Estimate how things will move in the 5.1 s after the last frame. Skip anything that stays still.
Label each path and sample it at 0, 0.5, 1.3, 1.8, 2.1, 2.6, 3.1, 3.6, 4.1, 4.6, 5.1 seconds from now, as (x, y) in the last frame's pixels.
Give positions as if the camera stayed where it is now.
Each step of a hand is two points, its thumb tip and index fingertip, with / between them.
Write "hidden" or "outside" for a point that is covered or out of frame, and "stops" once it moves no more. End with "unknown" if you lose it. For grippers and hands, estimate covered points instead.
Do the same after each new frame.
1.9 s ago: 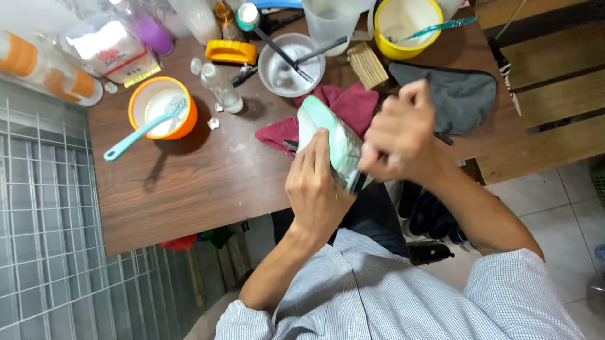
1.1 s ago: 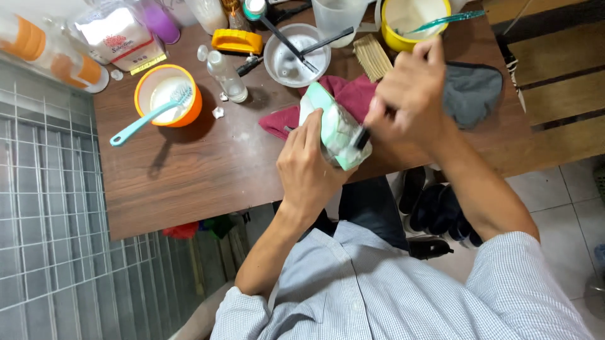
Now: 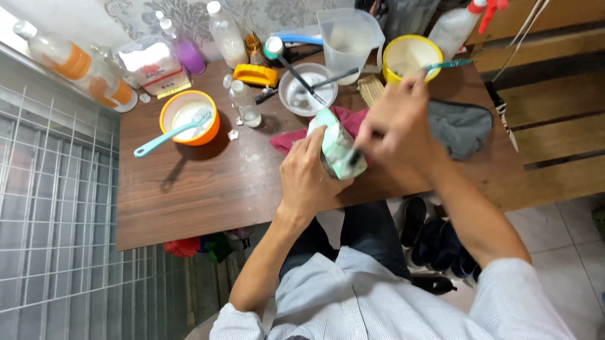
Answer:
white sneaker with green sole: (337, 144) (334, 148) (325, 144) (323, 149) (318, 149) (308, 162) (301, 174) (299, 183) (309, 185) (310, 189) (315, 187)
small black brush: (376, 134) (374, 123) (353, 159) (353, 161) (363, 150) (343, 183) (337, 185) (335, 178) (337, 186) (339, 179) (344, 167)
left hand: (347, 178)/(325, 128) (342, 180)/(320, 131) (327, 169)/(315, 127) (334, 174)/(312, 130) (333, 169)/(299, 133) (330, 181)/(282, 163) (315, 198)/(275, 180) (315, 213)/(277, 182) (320, 216)/(288, 179) (325, 220)/(290, 184) (329, 218)/(296, 181)
right hand: (356, 123)/(372, 136) (361, 113)/(375, 123) (330, 154)/(353, 156) (342, 146)/(351, 159) (352, 151)/(364, 162) (336, 170)/(343, 187) (325, 174)/(329, 190) (330, 161)/(336, 172) (325, 176)/(339, 188) (330, 167)/(336, 181) (334, 158)/(339, 171)

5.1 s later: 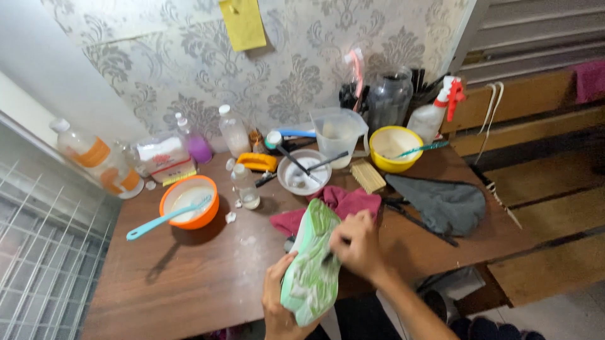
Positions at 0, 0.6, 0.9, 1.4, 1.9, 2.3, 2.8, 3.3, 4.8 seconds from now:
white sneaker with green sole: (311, 263) (309, 261) (310, 259) (311, 258) (312, 257) (314, 251) (318, 243) stops
small black brush: (342, 244) (339, 259) (339, 251) (338, 260) (340, 259) (351, 225) (355, 225) (354, 240) (345, 255)
left hand: (329, 302)/(291, 258) (327, 294)/(289, 257) (328, 296)/(289, 255) (328, 294)/(290, 255) (330, 291)/(293, 253) (328, 287)/(295, 245) (334, 276)/(302, 237) (331, 268)/(308, 233) (336, 276)/(309, 244)
right hand: (331, 235)/(337, 249) (327, 245)/(345, 261) (329, 239)/(340, 255) (324, 249)/(338, 264) (325, 246)/(344, 262) (339, 215)/(350, 232) (342, 216)/(351, 230) (340, 227)/(350, 244) (329, 242)/(345, 261)

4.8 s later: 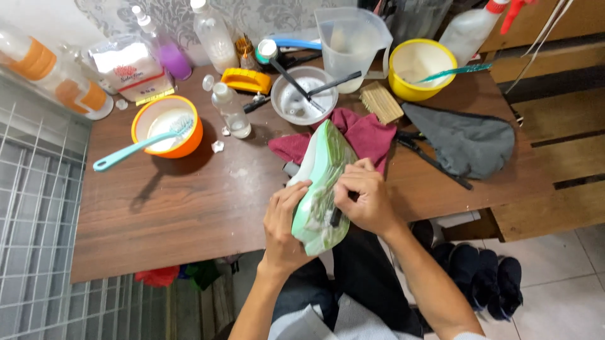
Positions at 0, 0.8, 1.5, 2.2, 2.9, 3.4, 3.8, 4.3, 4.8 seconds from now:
small black brush: (349, 198) (349, 192) (363, 167) (362, 166) (348, 189) (363, 166) (341, 205) (344, 212) (342, 211)
right hand: (331, 183)/(348, 204) (339, 171)/(348, 189) (347, 157)/(354, 171) (349, 156)/(354, 174) (332, 177)/(340, 193) (346, 154)/(356, 175) (327, 193)/(338, 211) stops

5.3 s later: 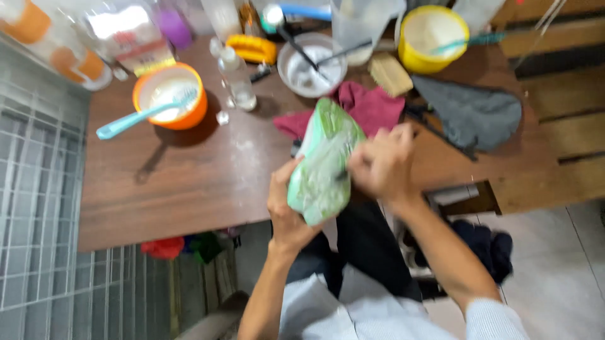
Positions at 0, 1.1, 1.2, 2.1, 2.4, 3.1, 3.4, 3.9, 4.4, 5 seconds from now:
white sneaker with green sole: (325, 162) (311, 163) (308, 166) (299, 185) (306, 187) (313, 179) (326, 162) (323, 158) (323, 191) (331, 195)
small black brush: (361, 163) (375, 125) (376, 121) (324, 141) (331, 126) (359, 96) (373, 95) (353, 150) (368, 141) (362, 168)
left hand: (338, 204)/(298, 162) (322, 210)/(276, 170) (314, 212)/(270, 173) (303, 233)/(268, 191) (299, 228)/(272, 195) (310, 237)/(290, 212) (318, 205)/(334, 218) (329, 209)/(257, 127) (343, 234)/(301, 149) (354, 221)/(317, 153)
right hand: (354, 149)/(365, 166) (358, 133)/(370, 148) (365, 127)/(372, 144) (315, 137)/(324, 155) (328, 119)/(337, 142) (361, 98)/(367, 124) (336, 118)/(362, 108) (335, 199)/(339, 139) (371, 124)/(373, 148) (344, 138)/(364, 153)

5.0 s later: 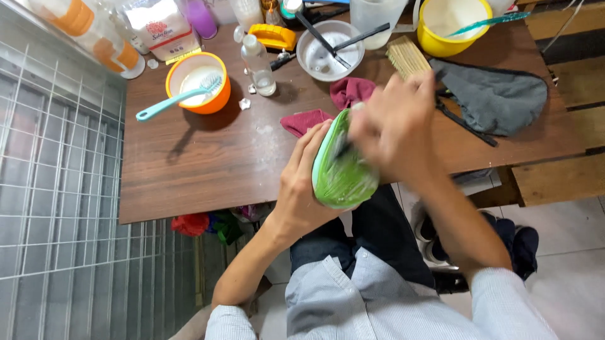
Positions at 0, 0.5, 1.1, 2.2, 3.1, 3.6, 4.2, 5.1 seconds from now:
white sneaker with green sole: (342, 165) (349, 137) (349, 139) (328, 152) (283, 169) (289, 156) (337, 151) (199, 188)
small black brush: (367, 130) (372, 160) (387, 148) (364, 174) (353, 42) stops
maroon cloth: (342, 102) (342, 102) (342, 102) (342, 102) (342, 102) (356, 102) (503, 55) (381, 153)
left hand: (363, 191)/(330, 126) (355, 178)/(342, 120) (358, 146)/(335, 105) (359, 181)/(293, 145) (312, 204)/(249, 140) (321, 191)/(263, 125) (368, 191)/(321, 112) (234, 212)/(154, 170)
right hand: (355, 112)/(374, 127) (334, 159)/(360, 174) (366, 135)/(384, 157) (345, 158)/(360, 180) (360, 64)/(358, 53) (381, 112)/(386, 106) (461, 107)/(488, 55) (470, 96)/(439, 64)

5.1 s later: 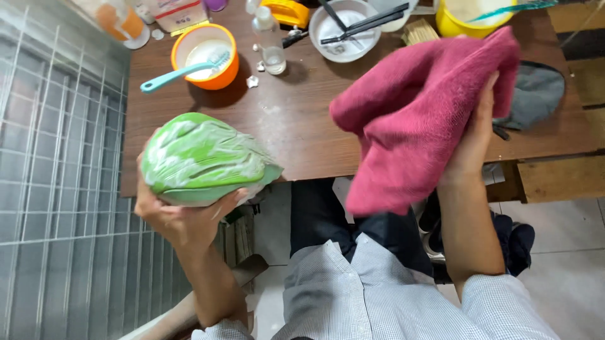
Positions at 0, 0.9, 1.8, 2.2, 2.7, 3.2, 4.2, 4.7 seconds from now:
white sneaker with green sole: (206, 162) hidden (238, 177) (251, 174) (215, 178) hidden hidden hidden
maroon cloth: (423, 118) (209, 142) (156, 143) (152, 130) (177, 136) (152, 75) (187, 68) (215, 86)
left hand: (242, 189)/(161, 141) (269, 182)/(179, 139) (281, 194)/(209, 145) (288, 190)/(221, 144) (183, 176)/(215, 132) (186, 89)/(236, 86) (198, 83)/(206, 55) (199, 106)/(203, 82)
right hand: (495, 78)/(462, 45) (224, 193)/(182, 171) (221, 125)/(223, 133) (261, 137)/(207, 149) (199, 185)/(177, 150) (201, 100)/(185, 78) (211, 104)/(193, 54) (232, 155)/(230, 92)

